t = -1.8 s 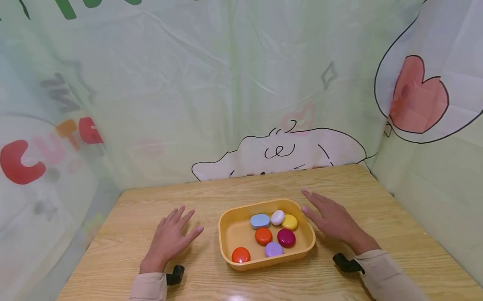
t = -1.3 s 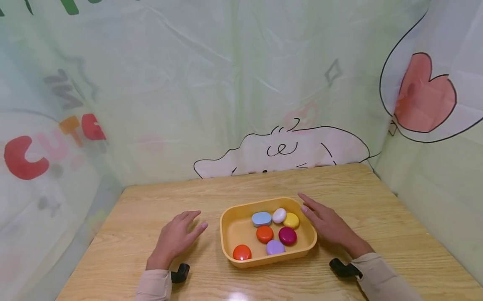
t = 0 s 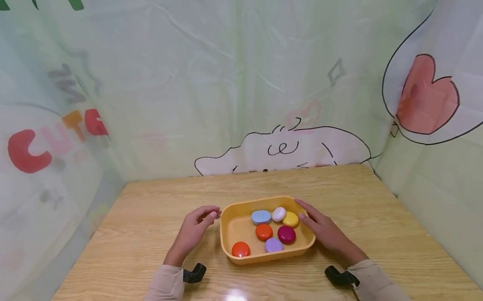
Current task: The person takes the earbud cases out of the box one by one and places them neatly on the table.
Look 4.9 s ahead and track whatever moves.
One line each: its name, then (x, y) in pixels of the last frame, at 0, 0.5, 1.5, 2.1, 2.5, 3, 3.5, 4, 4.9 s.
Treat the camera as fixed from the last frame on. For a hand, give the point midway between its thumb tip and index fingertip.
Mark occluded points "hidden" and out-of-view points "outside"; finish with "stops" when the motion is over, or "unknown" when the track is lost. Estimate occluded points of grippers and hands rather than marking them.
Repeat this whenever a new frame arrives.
round orange earbud case: (263, 232) (263, 232) (263, 232) (263, 232) (267, 234) (266, 234) (267, 227) (266, 219) (259, 207)
left hand: (229, 211) (248, 208) (276, 217) (278, 229) (279, 234) (281, 234) (285, 228) (284, 219) (276, 206)

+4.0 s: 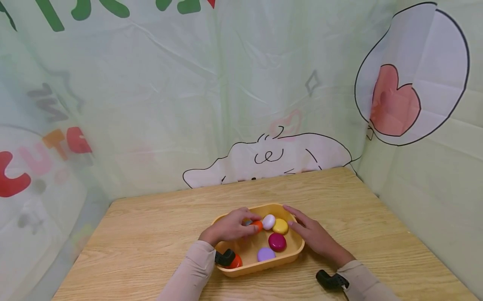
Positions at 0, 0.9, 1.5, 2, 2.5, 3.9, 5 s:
round orange earbud case: (256, 226) (248, 215) (237, 213) (224, 210) (212, 213) (170, 223) (174, 226)
left hand: (273, 224) (265, 213) (254, 210) (241, 208) (229, 210) (186, 218) (188, 221)

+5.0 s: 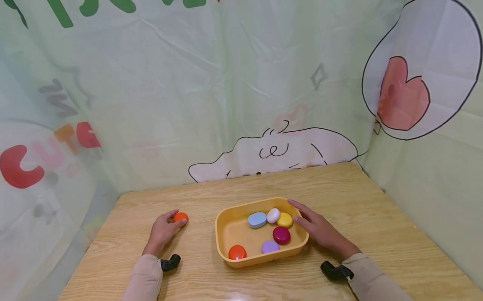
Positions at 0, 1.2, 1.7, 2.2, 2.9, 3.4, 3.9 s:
left hand: (194, 214) (205, 203) (222, 202) (237, 206) (256, 224) (261, 233) (262, 233)

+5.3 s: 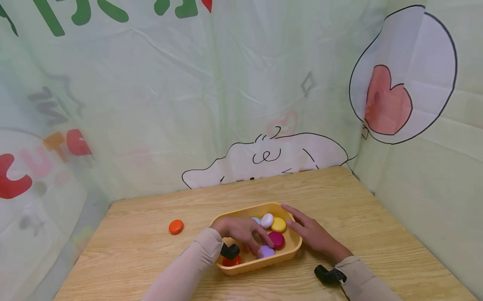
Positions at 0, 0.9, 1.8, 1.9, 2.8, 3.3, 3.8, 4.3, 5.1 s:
round lavender earbud case: (266, 252) (264, 251) (258, 237) (256, 235) (236, 227) (218, 214) (201, 210) (192, 212) (190, 218)
left hand: (278, 250) (275, 252) (273, 236) (271, 234) (251, 226) (233, 212) (216, 209) (206, 211) (202, 217)

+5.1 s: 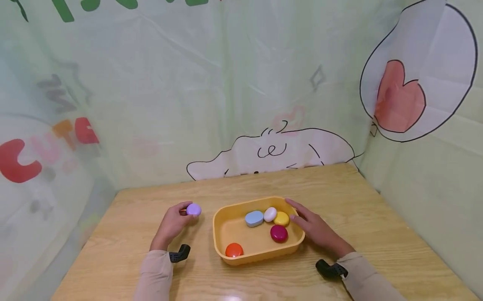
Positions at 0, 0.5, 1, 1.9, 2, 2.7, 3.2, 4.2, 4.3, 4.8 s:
left hand: (206, 209) (211, 212) (213, 213) (215, 211) (214, 210) (223, 199) (242, 201) (259, 226) (259, 226) (257, 236)

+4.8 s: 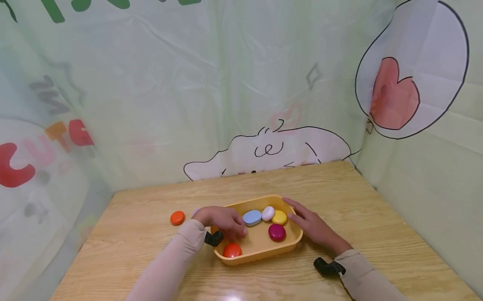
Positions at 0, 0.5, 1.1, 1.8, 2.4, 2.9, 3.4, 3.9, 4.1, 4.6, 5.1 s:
round orange earbud case: (232, 251) (232, 251) (239, 250) (244, 246) (251, 239) (253, 240) (252, 236) (255, 225) (254, 219) (245, 209) (228, 207)
left hand: (255, 235) (250, 248) (256, 245) (258, 241) (261, 235) (264, 239) (262, 234) (264, 224) (264, 217) (257, 207) (239, 204)

